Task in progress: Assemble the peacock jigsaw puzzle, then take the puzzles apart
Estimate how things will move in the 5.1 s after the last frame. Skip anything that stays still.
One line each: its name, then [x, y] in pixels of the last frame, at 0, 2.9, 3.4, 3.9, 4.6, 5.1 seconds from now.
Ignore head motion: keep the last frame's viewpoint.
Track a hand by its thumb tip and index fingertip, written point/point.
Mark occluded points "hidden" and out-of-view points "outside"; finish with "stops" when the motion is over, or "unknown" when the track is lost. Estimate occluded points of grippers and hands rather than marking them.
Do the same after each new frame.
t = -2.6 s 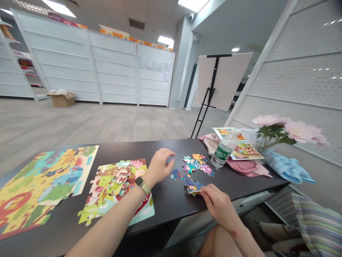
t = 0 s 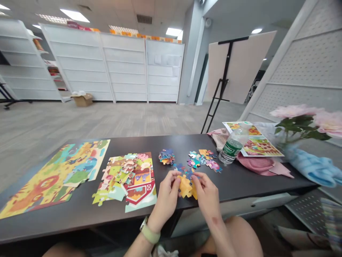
blue peacock puzzle section with orange back: [186, 185] [187, 181] [187, 181] [191, 182] [185, 186] [178, 193]

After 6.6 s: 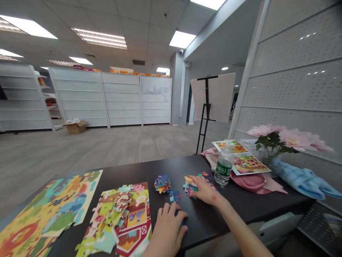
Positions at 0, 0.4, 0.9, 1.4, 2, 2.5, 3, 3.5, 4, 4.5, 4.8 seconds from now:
stack of peacock puzzle pieces: [162, 183] [162, 183] [162, 183] [162, 183] [165, 186] [166, 185] [188, 172] [204, 175] hidden hidden hidden
pile of colorful peacock puzzle pieces: [193, 185] [194, 202] [194, 203] [202, 197] [203, 186] [200, 189] [200, 189] [197, 193] [198, 189] [197, 184] [194, 182]
left hand: [185, 229]/[188, 218] [181, 229]/[186, 206] [188, 233]/[194, 212] [196, 186]/[194, 167] [165, 194]/[171, 178] [162, 193]/[171, 178] [188, 179]/[193, 166] [204, 186]/[203, 167] [192, 214]/[182, 190] [200, 198]/[193, 171] [164, 180]/[165, 167]
right hand: [193, 193]/[188, 179] [194, 203]/[189, 191] [209, 197]/[205, 198] [206, 214]/[200, 195] [197, 190]/[194, 184] [196, 172]/[193, 167] [222, 189]/[217, 186] [209, 193]/[208, 175] [198, 176]/[195, 168] [202, 177]/[196, 170] [202, 175]/[198, 170]

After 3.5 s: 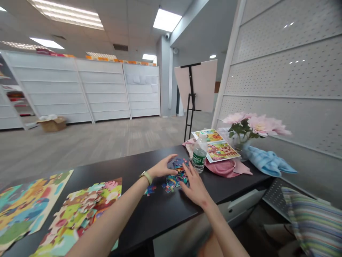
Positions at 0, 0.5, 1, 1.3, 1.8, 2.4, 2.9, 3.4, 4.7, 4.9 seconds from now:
pile of colorful peacock puzzle pieces: [175, 181] [175, 177] [174, 173] [170, 171] [175, 171] stops
farm jigsaw puzzle with red barn: [85, 213] [85, 213] [85, 213] [85, 213] [103, 209] [123, 205] [120, 198] [117, 201] [115, 202] [111, 204]
left hand: [178, 175]/[178, 156] [164, 202]/[158, 181] [173, 186]/[170, 162] [133, 174]/[137, 160] [96, 231]/[104, 193] [119, 204]/[126, 187] [111, 202]/[117, 192] [110, 222]/[114, 223] [91, 219]/[99, 215] [109, 209]/[117, 206]
right hand: [183, 181]/[183, 164] [173, 165]/[171, 158] [178, 166]/[173, 160] [177, 164]/[175, 159] [120, 218]/[116, 196] [122, 254]/[114, 248] [127, 217]/[124, 217] [124, 224]/[121, 227] [130, 219]/[118, 218] [131, 212]/[129, 200]

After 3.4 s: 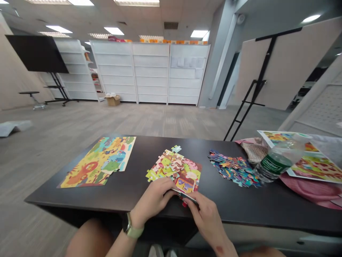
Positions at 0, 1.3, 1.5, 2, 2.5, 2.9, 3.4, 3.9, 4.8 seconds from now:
farm jigsaw puzzle with red barn: [176, 176] [175, 176] [174, 178] [172, 177] [176, 175] [177, 174] [169, 180] [171, 182] [178, 187]
left hand: [176, 191]/[180, 194] [165, 183]/[168, 182] [180, 181]/[184, 181] [184, 179]/[184, 170] [180, 191]/[183, 184] [162, 178]/[159, 169] [163, 201]/[174, 197] [167, 208]/[175, 204] [165, 199]/[174, 198]
right hand: [188, 199]/[184, 199] [191, 197]/[181, 191] [196, 192]/[192, 180] [198, 203]/[195, 182] [190, 193]/[189, 197] [183, 211]/[181, 190] [188, 218]/[180, 199] [190, 193]/[185, 193] [190, 216]/[178, 209]

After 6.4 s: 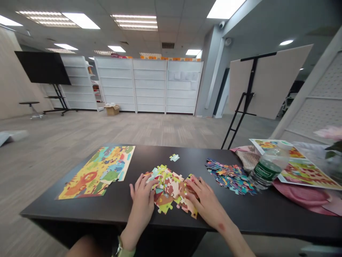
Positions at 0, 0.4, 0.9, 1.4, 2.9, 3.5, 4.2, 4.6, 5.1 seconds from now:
left hand: [151, 191]/[159, 185] [162, 206]/[170, 205] [172, 223]/[178, 209] [164, 206]/[172, 201] [167, 215]/[172, 204] [161, 199]/[167, 195] [154, 188]/[157, 192] [145, 187]/[150, 185] [157, 209]/[159, 202]
right hand: [189, 193]/[186, 180] [189, 195]/[187, 182] [191, 193]/[186, 181] [191, 204]/[184, 204] [192, 207]/[183, 202] [182, 191]/[177, 182] [161, 234]/[159, 206] [171, 211]/[167, 213] [185, 185]/[180, 188]

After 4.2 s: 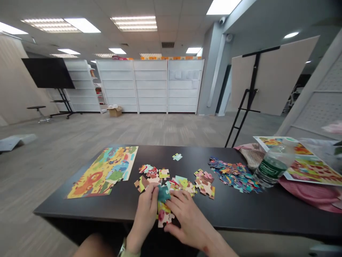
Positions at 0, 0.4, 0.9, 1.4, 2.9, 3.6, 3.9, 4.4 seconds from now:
farm jigsaw puzzle with red barn: [172, 189] [170, 189] [171, 188] [174, 185] [180, 186] [175, 186] stops
left hand: [158, 187]/[161, 192] [149, 186]/[154, 185] [162, 208]/[163, 201] [175, 224]/[178, 206] [175, 204]/[184, 198] [173, 206]/[177, 197] [162, 210]/[158, 179] [160, 199]/[158, 181]
right hand: [166, 233]/[163, 205] [176, 210]/[171, 213] [189, 185]/[183, 188] [182, 195]/[180, 181] [188, 225]/[182, 221] [183, 193]/[176, 188] [195, 190]/[196, 172] [212, 188]/[208, 178]

